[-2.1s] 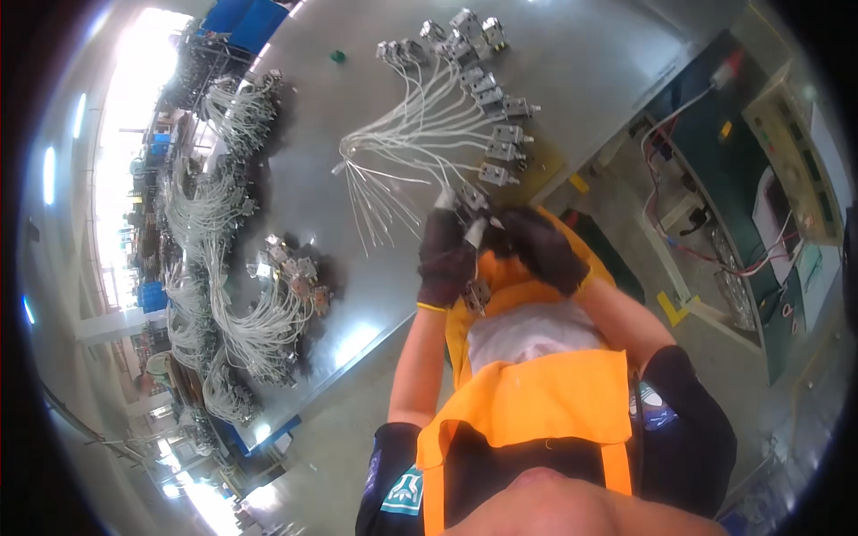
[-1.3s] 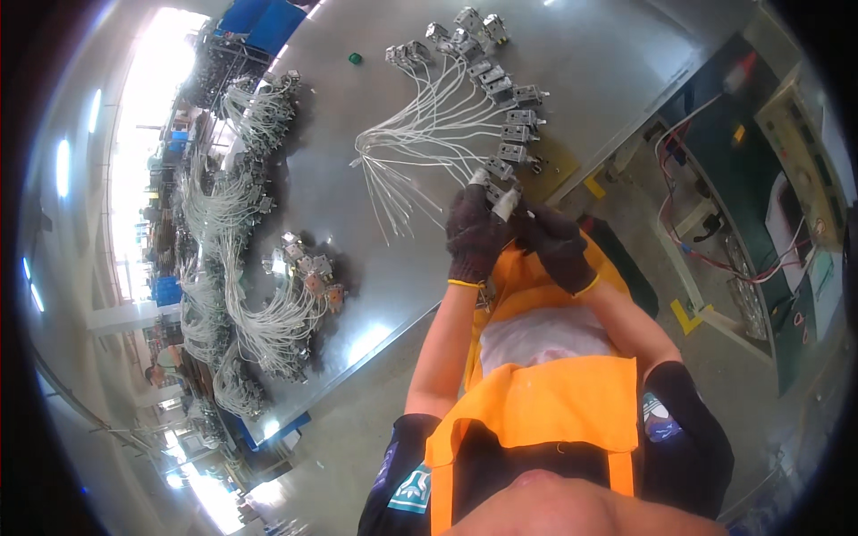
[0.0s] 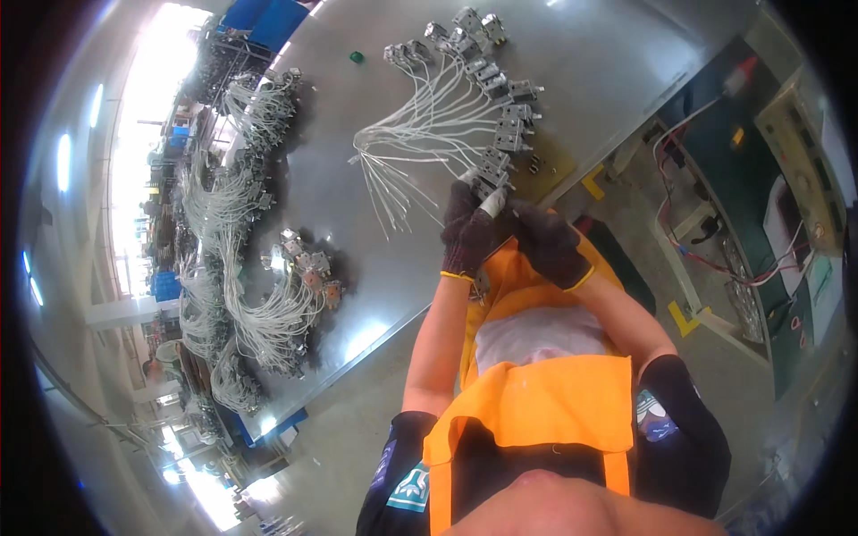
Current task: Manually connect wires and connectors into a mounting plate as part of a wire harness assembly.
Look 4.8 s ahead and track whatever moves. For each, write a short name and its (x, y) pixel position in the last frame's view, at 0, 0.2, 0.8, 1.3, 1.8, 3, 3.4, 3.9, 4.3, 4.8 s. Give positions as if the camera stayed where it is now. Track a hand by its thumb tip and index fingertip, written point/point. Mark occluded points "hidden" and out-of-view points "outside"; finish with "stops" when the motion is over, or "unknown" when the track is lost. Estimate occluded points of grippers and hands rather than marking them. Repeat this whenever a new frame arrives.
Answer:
fanned bundle of white wires with metal connectors: (450, 127) (449, 123) (448, 115) (440, 121) (446, 120) (436, 111) (432, 91) (430, 85) (419, 88) (440, 78)
left hand: (500, 195)/(483, 170) (503, 194)/(484, 169) (511, 186)/(490, 168) (502, 185)/(482, 168) (507, 183)/(486, 168) (493, 262)/(476, 220) (508, 203)/(477, 177) (513, 192)/(498, 168) (510, 181)/(482, 163) (431, 189)/(421, 153)
right hand: (513, 222)/(507, 205) (513, 227)/(503, 217) (521, 226)/(509, 216) (518, 225)/(503, 217) (523, 223)/(509, 215) (495, 148)/(479, 141) (552, 212)/(540, 209) (519, 224)/(515, 209) (520, 221)/(512, 219) (676, 183)/(676, 166)

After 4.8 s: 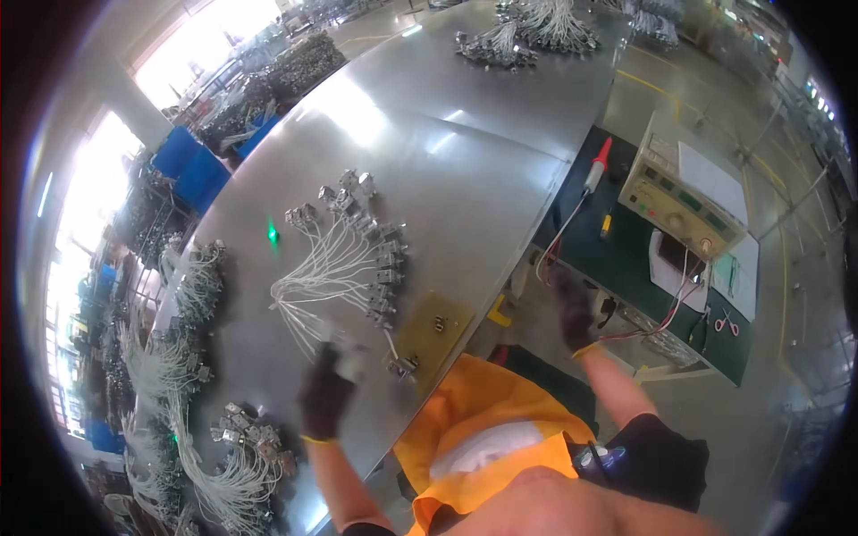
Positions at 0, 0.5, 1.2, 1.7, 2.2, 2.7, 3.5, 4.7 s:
fanned bundle of white wires with metal connectors: (343, 265) (326, 244) (346, 314) (472, 35) hidden hidden hidden hidden
tied bundle of white wires with silver and copper connectors: (252, 456) (252, 456) (252, 456) (252, 456) (250, 453) (276, 419) (277, 369) (340, 372)
left hand: (354, 364)/(339, 335) (261, 245)/(253, 244) (241, 286)/(217, 263) (283, 429)/(258, 431) (225, 463)/(206, 462) (282, 423)/(246, 430) (297, 417)/(256, 404) (387, 316)/(372, 306)
right hand: (557, 289)/(552, 275) (465, 216)/(488, 172) (312, 263)/(307, 244) (497, 77)/(488, 68) (485, 174)/(484, 166) (220, 365)/(223, 377) (229, 351)/(230, 338) (435, 236)/(431, 239)

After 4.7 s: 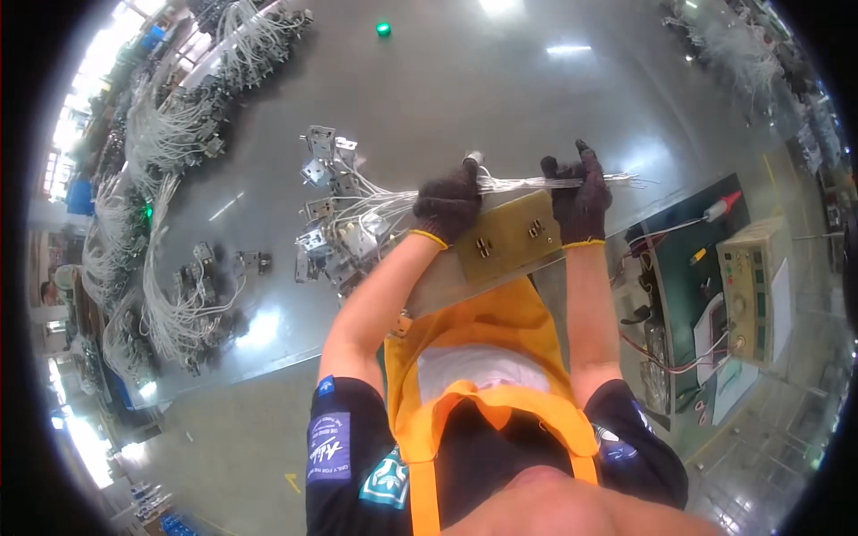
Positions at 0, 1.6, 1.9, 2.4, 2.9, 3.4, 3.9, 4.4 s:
tied bundle of white wires with silver and copper connectors: (395, 208) (384, 208) (373, 209) (354, 196) (358, 202) (370, 202) (369, 191) (369, 177)
small yellow-handled screwdriver: (698, 255) (635, 194) (604, 175) (540, 143) (472, 117) (534, 276) (529, 277) (532, 253)
left hand: (488, 184)/(475, 161) (425, 273)/(424, 243) (345, 252)/(346, 231) (437, 303)/(443, 271) (426, 309)/(438, 269) (461, 317)/(465, 282) (474, 279)/(456, 246) (500, 252)/(478, 223)
right hand: (589, 150)/(583, 149) (613, 187)/(607, 171) (419, 133)/(416, 120) (395, 121)/(394, 115) (459, 97)/(447, 86) (521, 280)/(511, 266) (526, 280)/(510, 265) (529, 272)/(523, 242)

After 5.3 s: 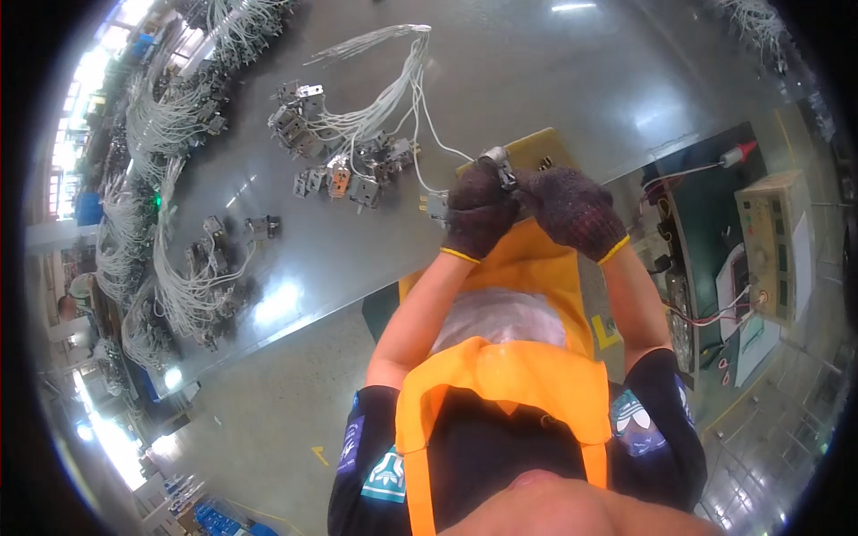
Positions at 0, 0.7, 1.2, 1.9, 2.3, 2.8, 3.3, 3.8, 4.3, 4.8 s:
tied bundle of white wires with silver and copper connectors: (365, 127) (359, 126) (359, 124) (364, 123) (367, 121) (372, 116) (367, 120) (365, 117) (375, 114) (384, 124)
small yellow-handled screwdriver: hidden hidden hidden (472, 217) (537, 163) (535, 179) (533, 196) (530, 213) hidden hidden
left hand: (519, 187)/(504, 158) (518, 178)/(506, 162) (512, 187)/(498, 161) (433, 220)/(406, 180) (487, 194)/(470, 162) (510, 184)/(491, 153) (519, 184)/(499, 154) (464, 184)/(460, 143) (428, 175)/(409, 143) (449, 184)/(430, 162)
right hand: (526, 197)/(521, 185) (527, 195)/(523, 183) (523, 199)/(520, 183) (467, 229)/(462, 220) (533, 174)/(524, 157) (525, 204)/(520, 185) (529, 202)/(521, 184) (499, 229)/(492, 220) (421, 129)/(429, 118) (478, 187)/(474, 150)

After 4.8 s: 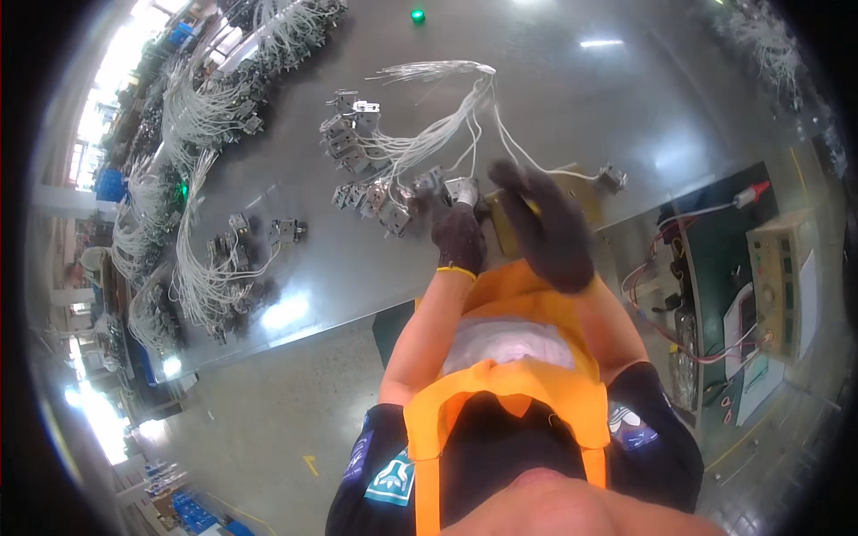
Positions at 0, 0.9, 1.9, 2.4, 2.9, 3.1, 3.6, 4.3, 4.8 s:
tied bundle of white wires with silver and copper connectors: (418, 145) (454, 162) (440, 167) (441, 161) (441, 153) (445, 159) (444, 154) (451, 155) (452, 158)
small yellow-handled screwdriver: hidden hidden hidden (557, 250) (515, 174) (509, 195) (525, 194) (549, 192) (551, 213)
left hand: (476, 210)/(459, 187) (522, 217)/(506, 181) (541, 212)/(531, 188) (494, 222)/(491, 180) (481, 198)/(469, 180) (480, 177)/(497, 176) (451, 168)/(471, 165) (514, 225)/(507, 194) (539, 219)/(516, 185)
right hand: (506, 214)/(506, 178) (658, 167)/(662, 150) (557, 232)/(554, 223) (533, 261)/(523, 245) (507, 152)/(500, 138) (498, 168)/(492, 156) (518, 211)/(517, 189) (552, 220)/(542, 185) (559, 232)/(551, 206)

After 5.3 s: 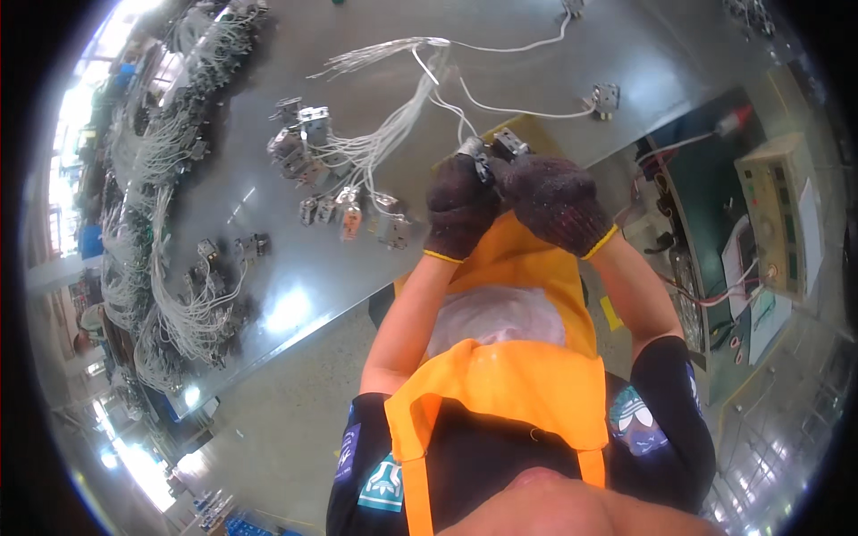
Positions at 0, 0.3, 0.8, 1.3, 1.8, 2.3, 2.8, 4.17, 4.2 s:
tied bundle of white wires with silver and copper connectors: (382, 142) (382, 141) (381, 137) (387, 126) (387, 120) (383, 121) (383, 123) (398, 117) (399, 121)
small yellow-handled screwdriver: (495, 188) (487, 197) (474, 210) (506, 153) hidden hidden hidden hidden hidden
left hand: (502, 176)/(483, 150) (510, 175)/(487, 155) (383, 232)/(404, 204) (466, 208)/(445, 182) (492, 180)/(463, 154) (510, 177)/(484, 153) (507, 180)/(485, 151) (450, 186)/(438, 153) (457, 188)/(445, 157)
right hand: (518, 188)/(502, 173) (512, 187)/(500, 169) (463, 223)/(448, 186) (499, 170)/(491, 137) (512, 163)/(500, 141) (511, 192)/(504, 180) (514, 190)/(513, 184) (518, 145)/(513, 116) (523, 141)/(517, 112)

